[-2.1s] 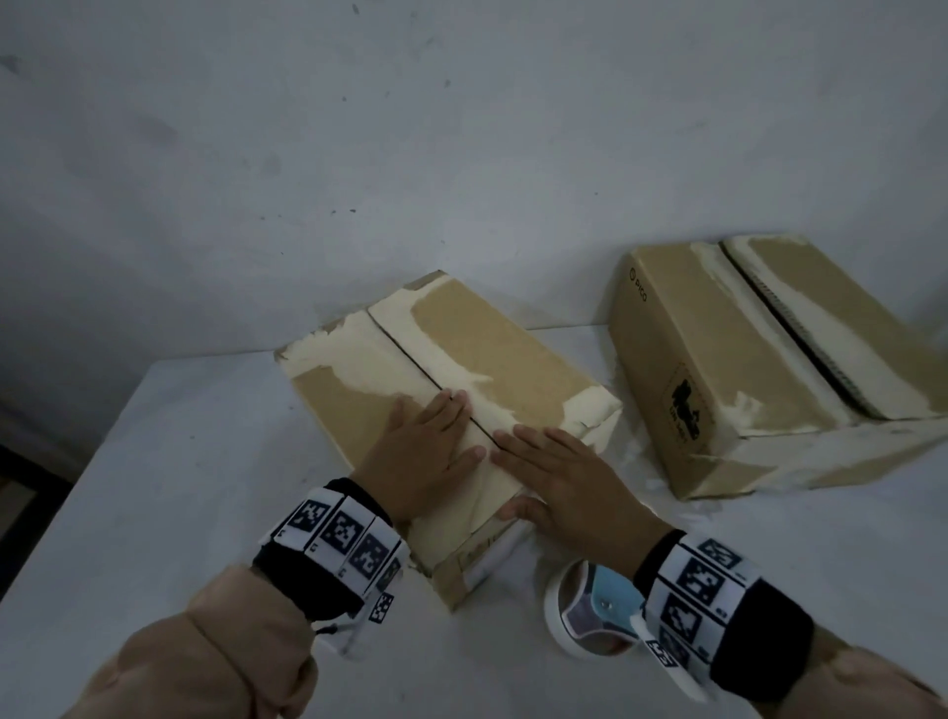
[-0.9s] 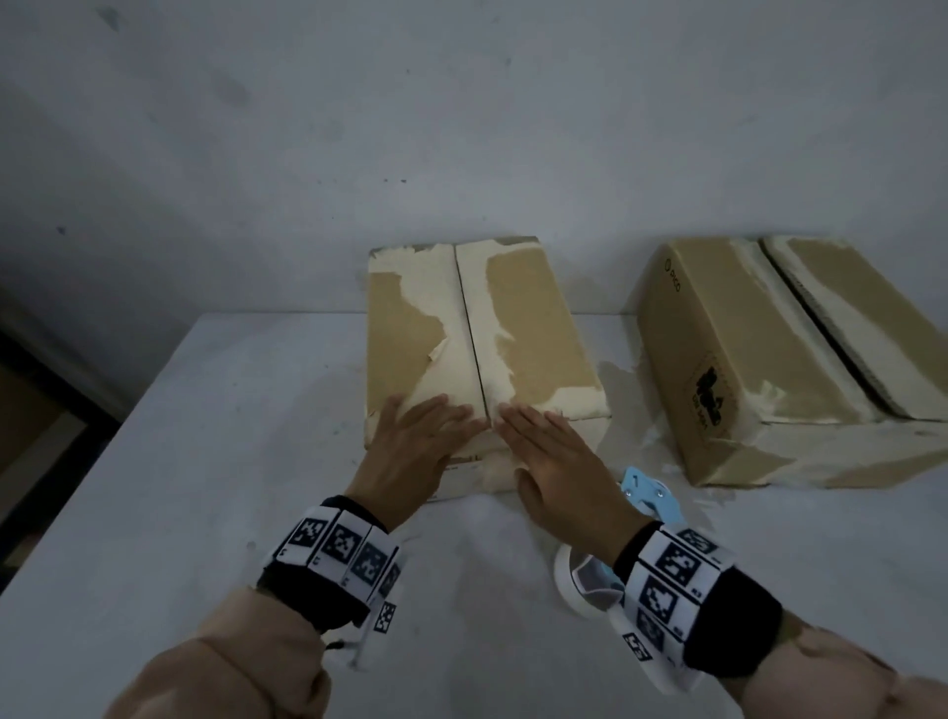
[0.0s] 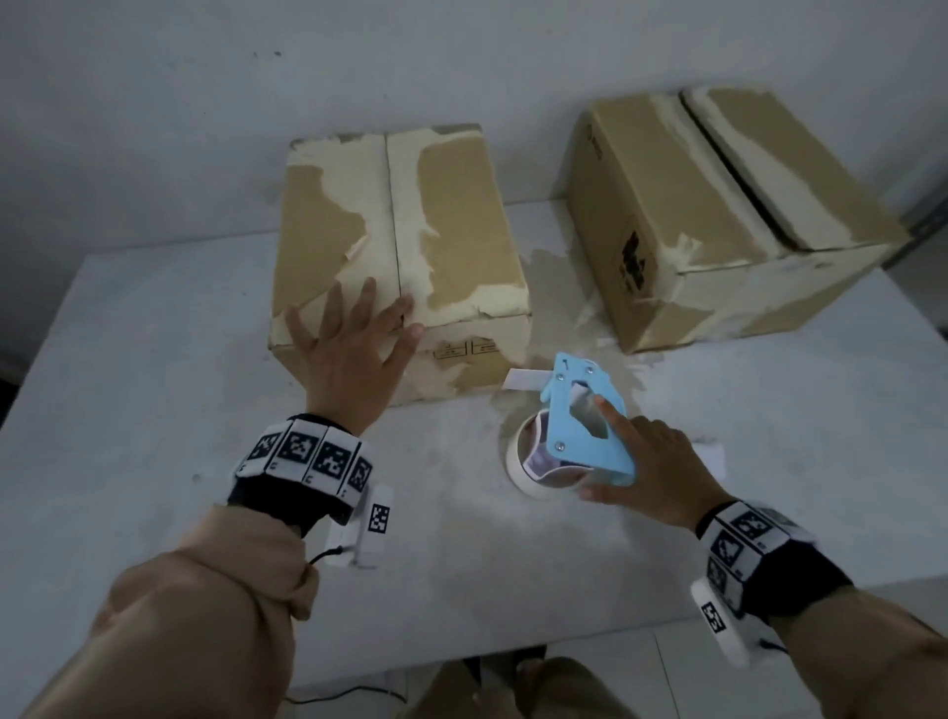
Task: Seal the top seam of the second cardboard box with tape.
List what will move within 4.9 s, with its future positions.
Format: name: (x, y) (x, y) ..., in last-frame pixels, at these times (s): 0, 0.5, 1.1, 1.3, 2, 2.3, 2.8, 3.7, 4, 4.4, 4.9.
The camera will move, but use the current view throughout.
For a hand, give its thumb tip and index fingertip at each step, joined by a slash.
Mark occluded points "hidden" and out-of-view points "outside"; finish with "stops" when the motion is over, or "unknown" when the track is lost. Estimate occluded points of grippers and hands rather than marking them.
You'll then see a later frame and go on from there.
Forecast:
worn cardboard box with flat closed flaps: (397, 264) (397, 264) (437, 304) (436, 308) (424, 300) stops
blue tape dispenser with tape roll: (575, 433) (623, 359) (462, 122) (428, 94) (436, 91) (445, 141) (428, 176) (303, 305) (306, 308) (305, 308) (296, 300)
left hand: (421, 330)/(407, 296) (347, 271)/(303, 240) (366, 306)/(320, 268) (356, 271)/(344, 266) (394, 238)/(410, 243) (370, 260)/(382, 250) (310, 307)/(312, 331) (272, 371)/(279, 378) (297, 386)/(303, 399) (311, 391)/(307, 410) (295, 371)/(299, 394)
right hand: (577, 488)/(594, 402) (703, 362)/(666, 322) (525, 206)/(532, 160) (495, 167)/(493, 158) (521, 182)/(516, 113) (496, 242)/(506, 169) (516, 293)/(523, 142) (409, 384)/(402, 258) (414, 387)/(409, 269) (413, 387)/(408, 272) (397, 382)/(397, 270)

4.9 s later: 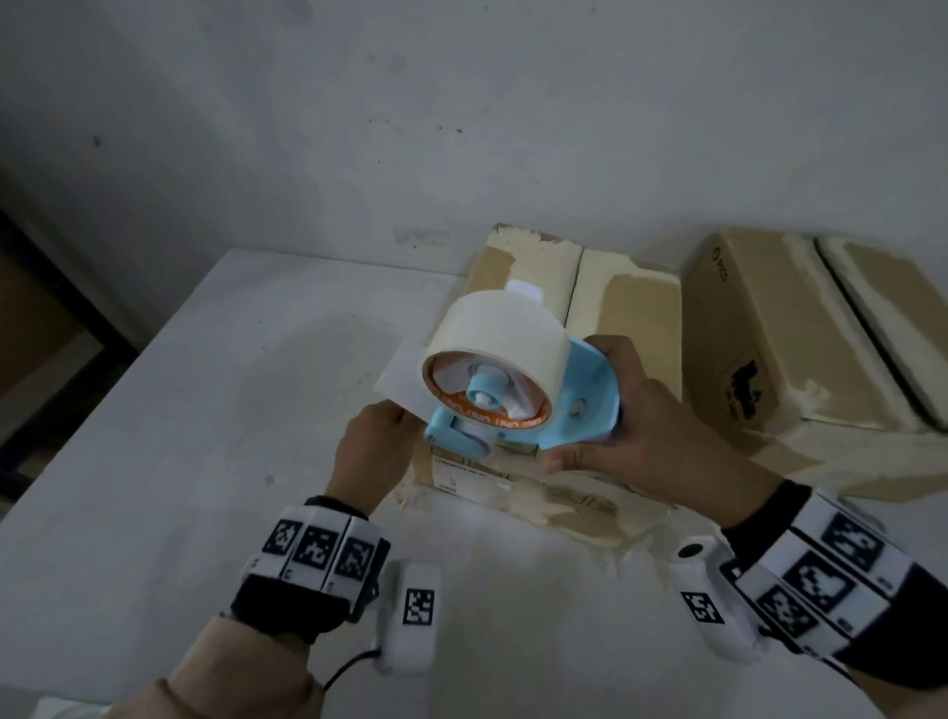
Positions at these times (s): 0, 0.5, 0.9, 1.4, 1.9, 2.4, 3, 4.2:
worn cardboard box with flat closed flaps: (560, 378) (548, 363) (550, 360) (542, 346) (542, 347) (548, 340) (541, 335) (540, 333)
blue tape dispenser with tape roll: (511, 383) (603, 376) (670, 400) (605, 362) (761, 468) (737, 465) (759, 470) (741, 464)
left hand: (407, 411)/(410, 437) (412, 356)/(421, 382) (476, 388)/(459, 346) (469, 382)/(468, 337) (484, 368)/(471, 327) (559, 426)/(543, 357) (561, 415)/(539, 347) (566, 412)/(539, 348)
right hand: (541, 467)/(561, 358) (608, 470)/(637, 376) (668, 498)/(702, 389) (595, 447)/(625, 354) (770, 584)/(808, 470) (701, 561)/(761, 467) (741, 555)/(768, 465) (721, 555)/(761, 462)

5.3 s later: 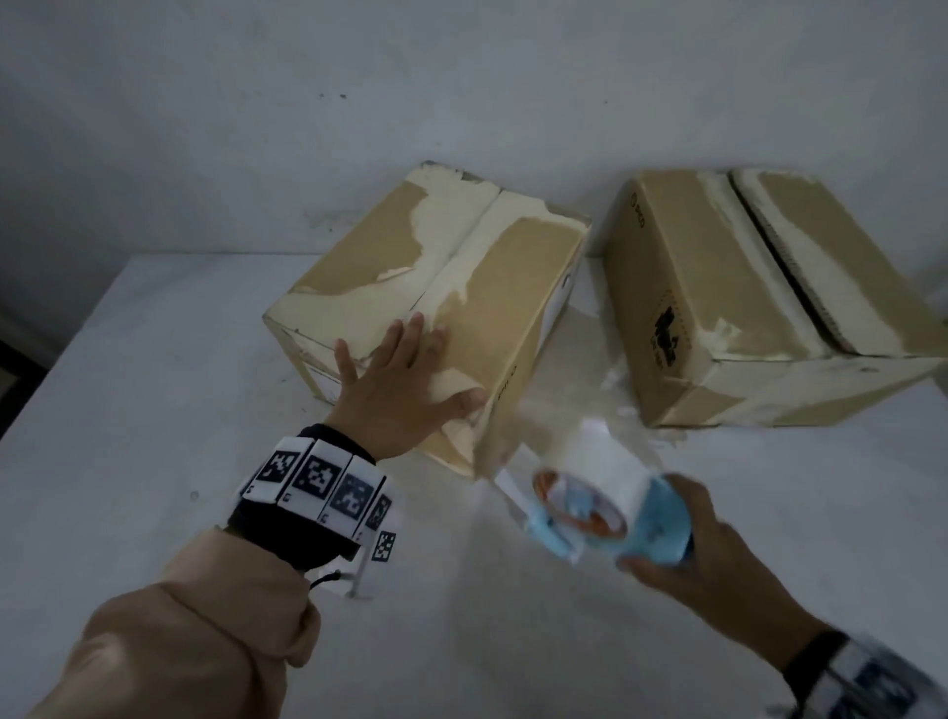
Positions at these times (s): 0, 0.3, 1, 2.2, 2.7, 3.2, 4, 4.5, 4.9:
worn cardboard box with flat closed flaps: (432, 305) (434, 305) (436, 304) (403, 326) (413, 324) stops
blue tape dispenser with tape roll: (600, 497) (618, 454) (565, 480) (548, 487) stops
left hand: (483, 389)/(443, 320) (488, 384)/(450, 321) (514, 461)/(477, 334) (340, 359)/(345, 321) (388, 397)/(382, 358) (387, 409)/(383, 368) (437, 397)/(431, 362) stops
right hand: (610, 564)/(638, 486) (617, 529)/(682, 436) (594, 555)/(608, 472) (423, 366)/(444, 362) (403, 398)/(441, 378) (402, 405)/(448, 375) (477, 405)/(494, 366) (511, 423)/(503, 368) (553, 393)/(508, 361)

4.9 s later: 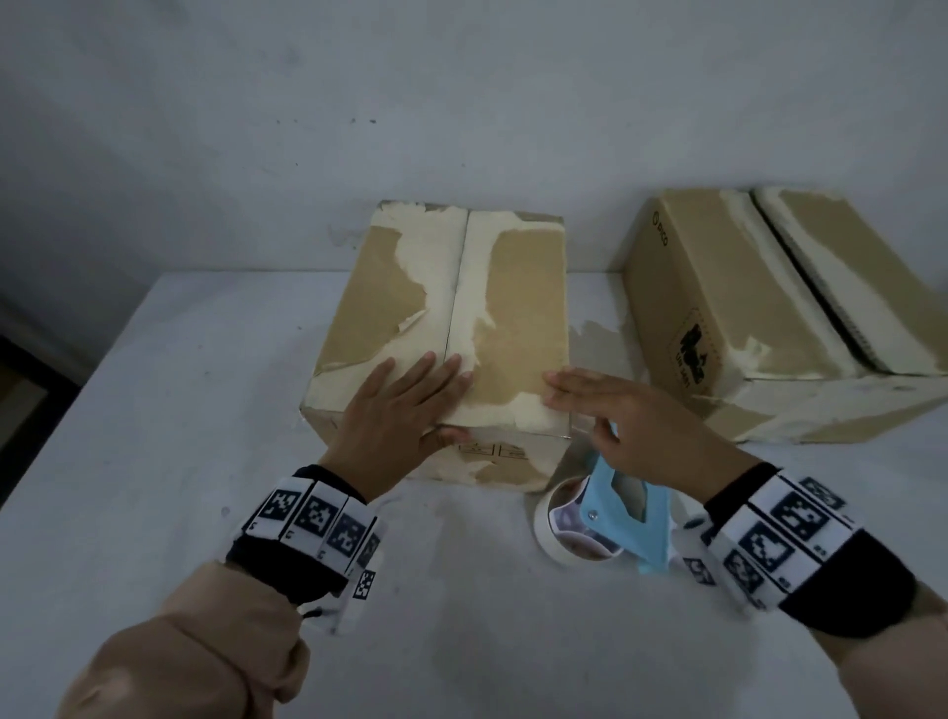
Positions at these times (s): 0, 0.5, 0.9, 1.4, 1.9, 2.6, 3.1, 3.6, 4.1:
worn cardboard box with flat closed flaps: (449, 344) (456, 335) (467, 326) (477, 324) stops
left hand: (470, 415)/(461, 383) (431, 387)/(397, 400) (421, 393)/(384, 401) (379, 419)/(378, 334) (392, 433)/(378, 356) (403, 467)/(396, 367) (388, 412)/(393, 358) (436, 407)/(416, 380) (433, 422)/(424, 351)
right hand: (584, 412)/(540, 380) (506, 369)/(497, 363) (441, 385)/(444, 362) (415, 438)/(423, 368) (404, 429)/(420, 383) (385, 427)/(421, 382) (386, 438)/(424, 395) (488, 386)/(514, 345) (580, 397)/(603, 343)

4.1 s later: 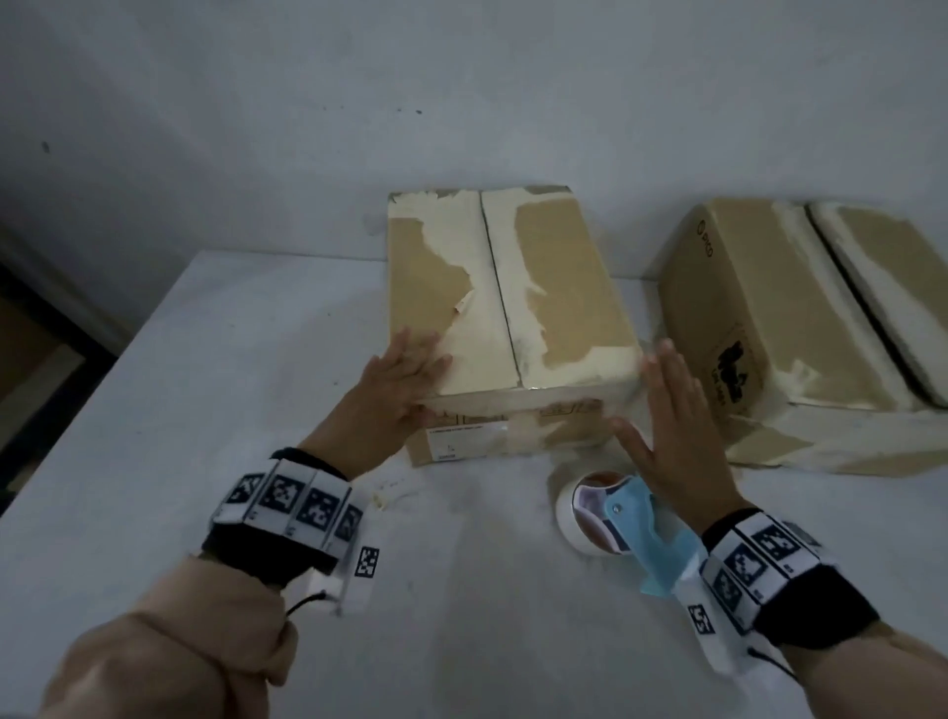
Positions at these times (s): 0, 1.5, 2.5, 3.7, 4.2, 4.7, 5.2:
worn cardboard box with flat closed flaps: (508, 323) (516, 375) (530, 434) stops
blue tape dispenser with tape roll: (622, 519) (807, 269) (660, 31) (497, 69) (493, 114) (475, 101) (469, 135)
left hand: (461, 422)/(455, 348) (463, 368)/(399, 336) (452, 249)/(461, 295) (447, 278)/(462, 273) (425, 277)/(424, 282) (387, 270)/(385, 285) (386, 275)/(383, 286)
right hand: (613, 408)/(640, 353) (717, 358)/(817, 300) (655, 230)/(675, 163) (588, 226)/(615, 167) (575, 243)/(598, 164) (560, 239)/(572, 135) (548, 257)/(560, 157)

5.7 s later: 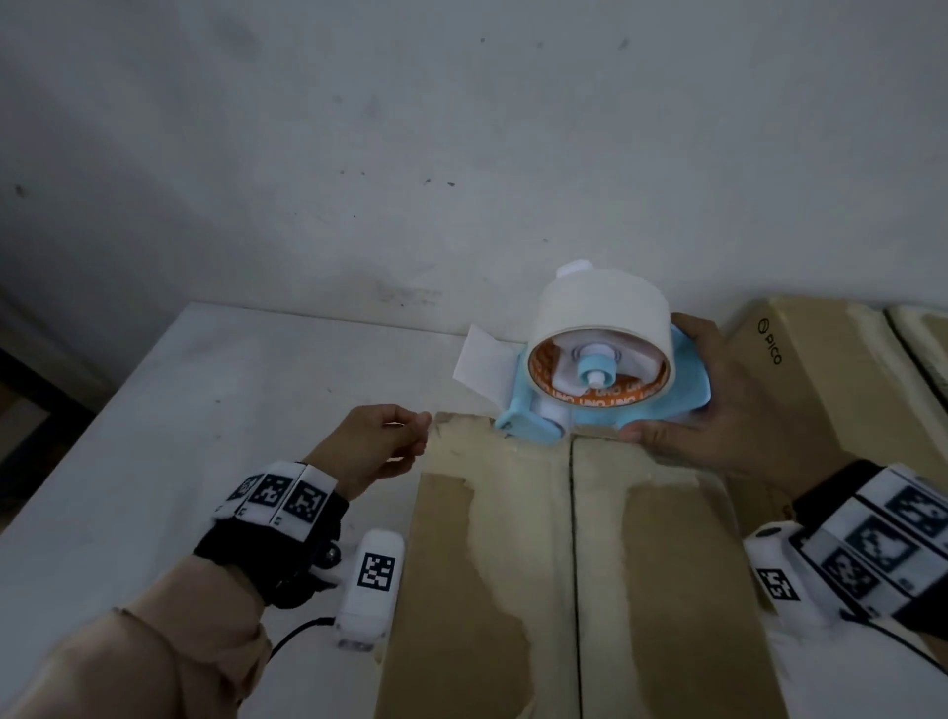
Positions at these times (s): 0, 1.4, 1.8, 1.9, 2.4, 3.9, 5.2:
worn cardboard box with flat closed flaps: (575, 586) (495, 572) (440, 564) (439, 563) (434, 569) (407, 537) (384, 502)
blue tape dispenser with tape roll: (597, 359) (605, 354) (601, 353) (607, 351) (637, 395) (760, 482) (730, 550)
left hand: (429, 413)/(426, 432) (474, 400)/(430, 412) (472, 359)/(450, 363) (484, 381)/(490, 353) (493, 389)/(493, 342) (610, 551)/(575, 405) (556, 549)/(595, 411)
right hand: (638, 431)/(655, 309) (638, 433)/(655, 333) (620, 442)/(661, 345) (627, 442)/(667, 349) (651, 495)/(674, 408) (775, 598)/(835, 482) (731, 644)/(775, 568)

